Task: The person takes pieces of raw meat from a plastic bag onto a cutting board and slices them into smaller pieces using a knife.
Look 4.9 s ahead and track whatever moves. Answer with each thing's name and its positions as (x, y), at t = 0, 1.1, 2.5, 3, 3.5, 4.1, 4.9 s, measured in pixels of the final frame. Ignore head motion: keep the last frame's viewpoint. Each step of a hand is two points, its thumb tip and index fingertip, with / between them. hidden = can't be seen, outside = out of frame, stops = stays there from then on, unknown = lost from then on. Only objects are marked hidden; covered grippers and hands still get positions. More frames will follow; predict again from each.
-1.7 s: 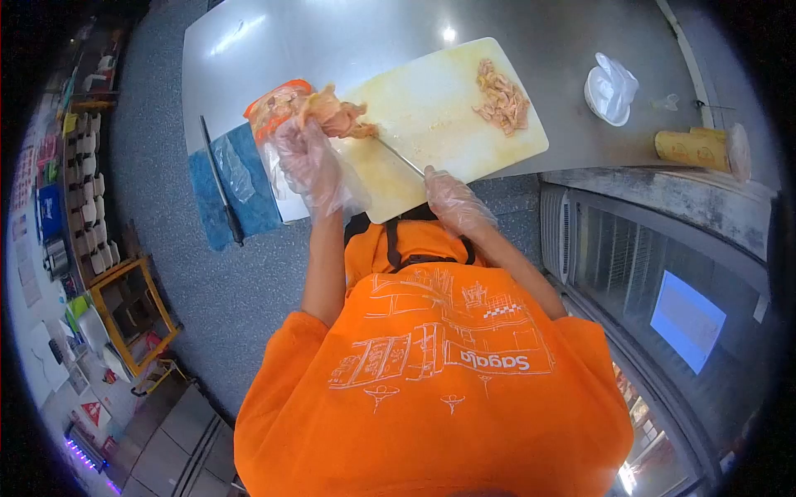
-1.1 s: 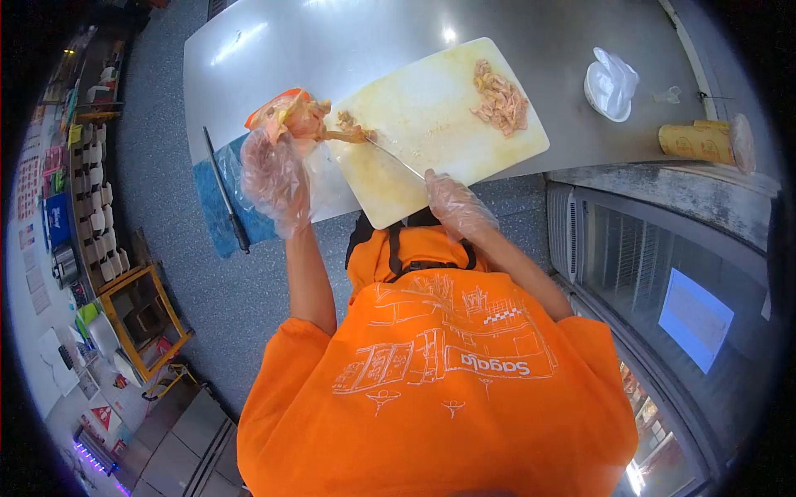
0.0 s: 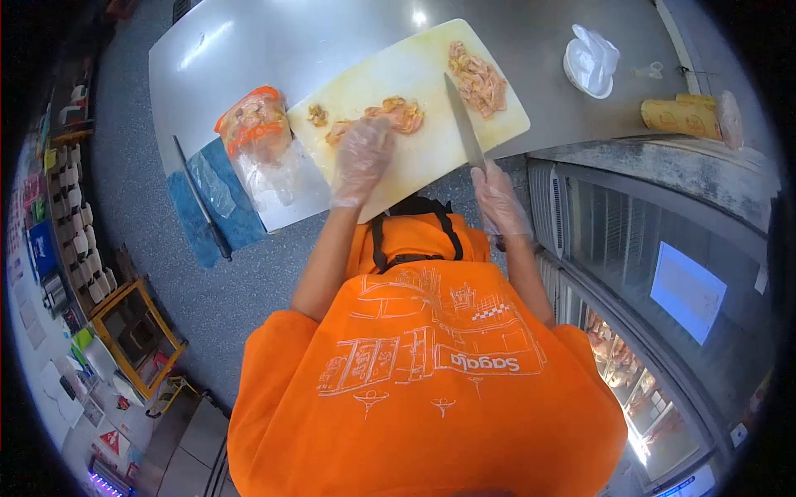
large kitchen knife: (469, 137) (466, 130) (467, 116) (418, 135) (381, 64) (457, 123) (418, 129)
large piece of raw meat: (383, 119) (399, 131) (391, 131) (390, 134) (366, 138) (394, 131) (376, 130)
left hand: (393, 133)/(387, 124) (397, 148)/(397, 138) (395, 153)/(400, 144) (395, 150)/(395, 143) (389, 153)/(393, 138) (400, 127)/(394, 115) (358, 148)/(356, 147)
right hand: (476, 169)/(480, 167) (468, 161)/(470, 162) (475, 147)/(479, 149) (435, 170)/(439, 167) (387, 88)/(390, 76) (464, 153)/(471, 154) (438, 157)/(442, 156)

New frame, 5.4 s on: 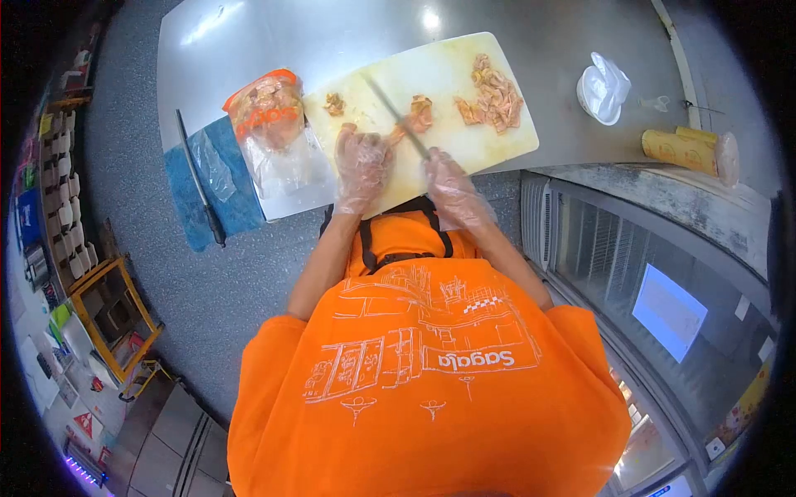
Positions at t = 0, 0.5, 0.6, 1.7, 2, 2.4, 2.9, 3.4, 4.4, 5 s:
large kitchen knife: (409, 132) (413, 148) (399, 129) (488, 158) (438, 137) (443, 143) (428, 100) (440, 140) (405, 91) (468, 133)
large piece of raw meat: (398, 132) (395, 138) (392, 138) (425, 128) (420, 131) (423, 131) (417, 141) (423, 140) (402, 145) (414, 131)
left hand: (388, 151)/(385, 147) (383, 166)/(388, 157) (383, 168)/(387, 158) (423, 135)/(408, 135) (424, 149)/(418, 141) (422, 151)/(417, 147) (410, 156)/(413, 146) (421, 156)/(420, 147) (416, 157)/(417, 150) (407, 132)/(415, 132)
right hand: (428, 165)/(432, 161) (432, 184)/(434, 180) (415, 159)/(416, 152) (488, 194)/(489, 199) (449, 169)/(452, 169) (452, 186)/(455, 182) (439, 133)/(443, 132) (454, 171)/(458, 172) (417, 130)/(417, 122) (476, 161)/(483, 163)

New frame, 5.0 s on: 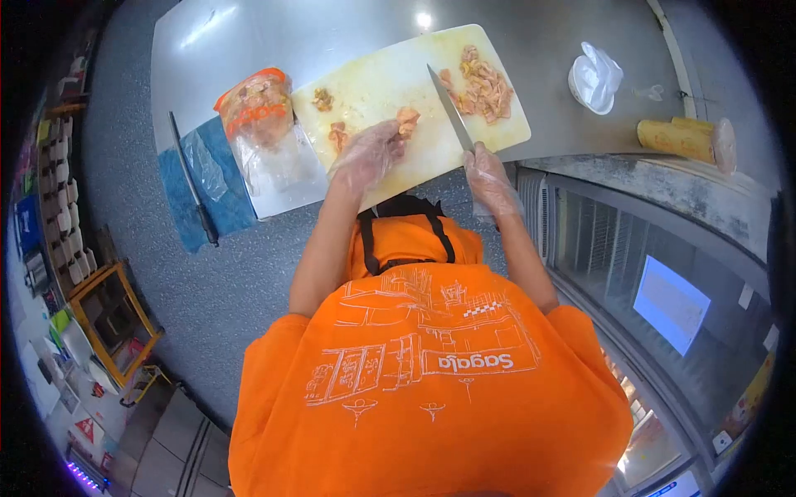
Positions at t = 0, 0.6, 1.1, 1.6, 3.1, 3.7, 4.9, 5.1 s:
large kitchen knife: (458, 124) (448, 129) (427, 148) (428, 146) (446, 124) (447, 134) (408, 131) (409, 128)
large piece of raw meat: (402, 123) (400, 125) (388, 128) (383, 129) (403, 136) (401, 132) (352, 148) (352, 148)
left hand: (395, 125)/(403, 124) (415, 122)/(409, 118) (393, 125)/(383, 127) (380, 123)/(367, 135) (404, 158)/(407, 148) (416, 134)/(412, 127) (463, 134)/(464, 116) (465, 137)/(472, 111)
right hand: (467, 152)/(474, 155) (459, 158)/(465, 161) (444, 179)/(448, 183) (448, 176)/(450, 179) (458, 152)/(463, 153) (461, 163)/(465, 165) (440, 173)/(445, 198) (441, 173)/(445, 195)

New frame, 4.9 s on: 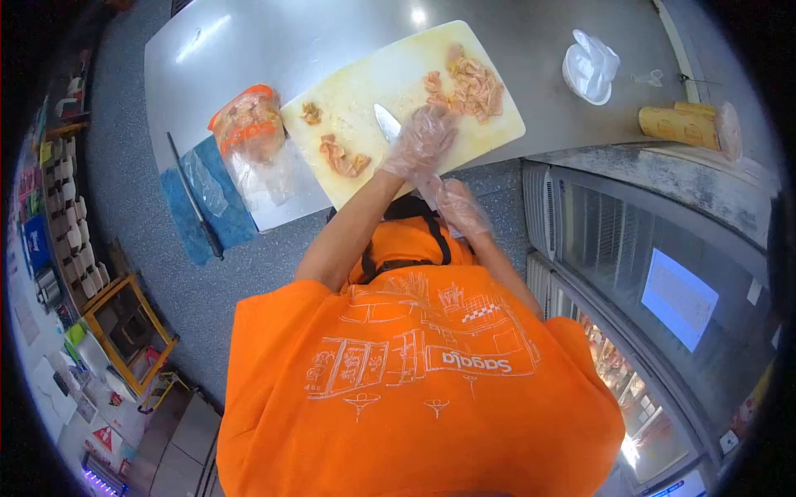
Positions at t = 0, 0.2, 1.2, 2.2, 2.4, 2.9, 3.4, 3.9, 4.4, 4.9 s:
large kitchen knife: (398, 137) (399, 134) (463, 142) (455, 159) (449, 158) (408, 147) (395, 119) (375, 116) (419, 122) (402, 137)
large piece of raw meat: (343, 159) (343, 159) (391, 142) (379, 135) (377, 149) (371, 156) (371, 156) (371, 154) (368, 150) (364, 147)
left hand: (452, 137)/(453, 118) (455, 139)/(460, 113) (398, 119)/(387, 104) (403, 140)/(396, 136) (404, 169)/(416, 152) (402, 181)/(408, 167) (400, 182)/(405, 169) (406, 178)/(408, 160) (411, 134)/(401, 137) (386, 147)/(377, 148)
right hand: (431, 178)/(439, 202) (433, 178)/(440, 198) (474, 162)/(471, 190) (469, 179)/(475, 196) (464, 185)/(469, 196) (446, 185)/(441, 168) (435, 150)/(432, 139) (407, 128)/(404, 119) (439, 152)/(445, 149) (427, 165)/(434, 164)

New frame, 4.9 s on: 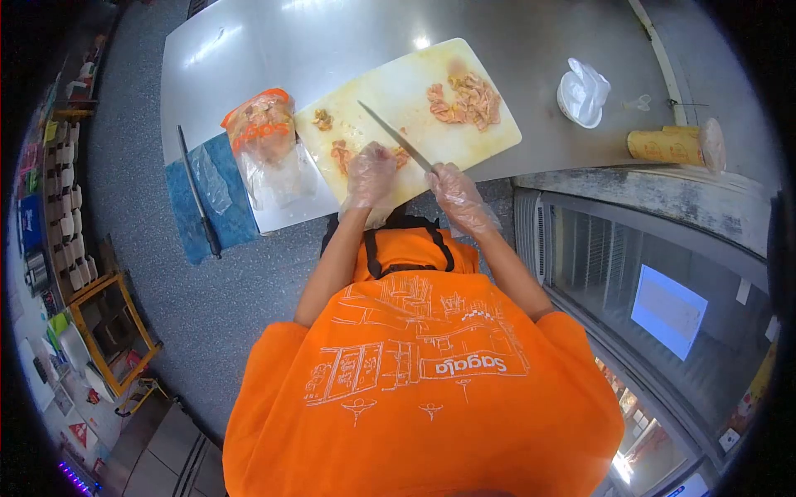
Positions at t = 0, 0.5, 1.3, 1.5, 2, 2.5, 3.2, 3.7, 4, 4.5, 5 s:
large kitchen knife: (408, 148) (391, 145) (386, 135) (378, 131) (397, 120) (387, 97) (466, 141) (421, 139) (444, 158) (461, 132) (442, 138)
large piece of raw meat: (369, 158) (361, 159) (366, 153) (364, 154) (371, 152) (373, 155) (374, 153) (356, 155) (357, 160) (347, 126) (400, 130)
left hand: (392, 157)/(383, 158) (391, 171)/(395, 155) (394, 170)/(398, 156) (392, 169)/(398, 153) (391, 172)/(400, 157) (395, 174)/(400, 159) (399, 101)/(398, 95) (373, 166)/(375, 150) (359, 175)/(361, 160) (357, 133)/(356, 140) (409, 147)/(411, 128)
right hand: (430, 176)/(436, 175) (421, 176)/(425, 173) (422, 158)/(419, 153) (417, 149)/(414, 144) (429, 146)/(427, 138) (412, 116)/(413, 110) (466, 161)/(469, 158) (443, 166)/(449, 168) (468, 186)/(474, 186) (472, 162)/(475, 168) (452, 169)/(456, 170)

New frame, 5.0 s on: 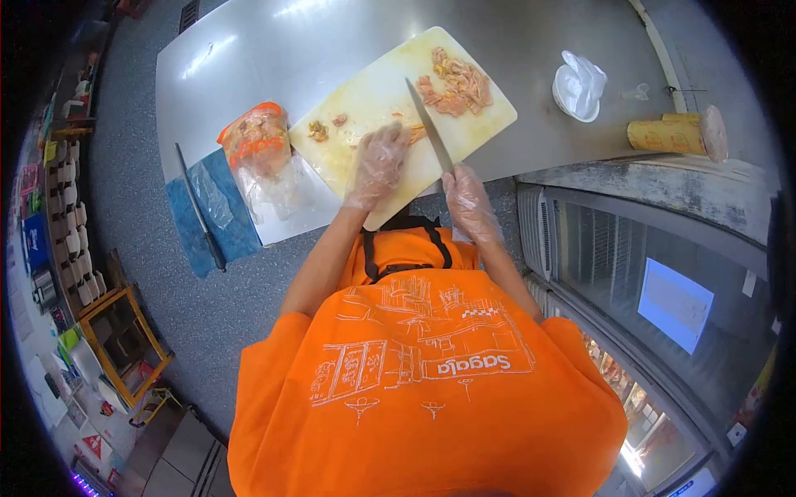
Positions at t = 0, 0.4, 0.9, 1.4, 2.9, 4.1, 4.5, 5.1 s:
large kitchen knife: (437, 143) (422, 142) (414, 132) (424, 137) (437, 132) (410, 109) (438, 129) (450, 118)
left hand: (404, 153)/(405, 134) (400, 164)/(403, 154) (389, 161)/(389, 155) (389, 153)/(386, 150) (413, 163)/(409, 150) (398, 118)/(389, 115) (385, 144)/(379, 144) (389, 148)/(379, 147)
right hand: (448, 173)/(452, 174) (442, 172)/(446, 170) (425, 164)/(427, 157) (439, 161)/(445, 159) (458, 162)/(461, 163) (424, 139)/(433, 139) (451, 159)/(458, 158) (459, 151)/(466, 153)

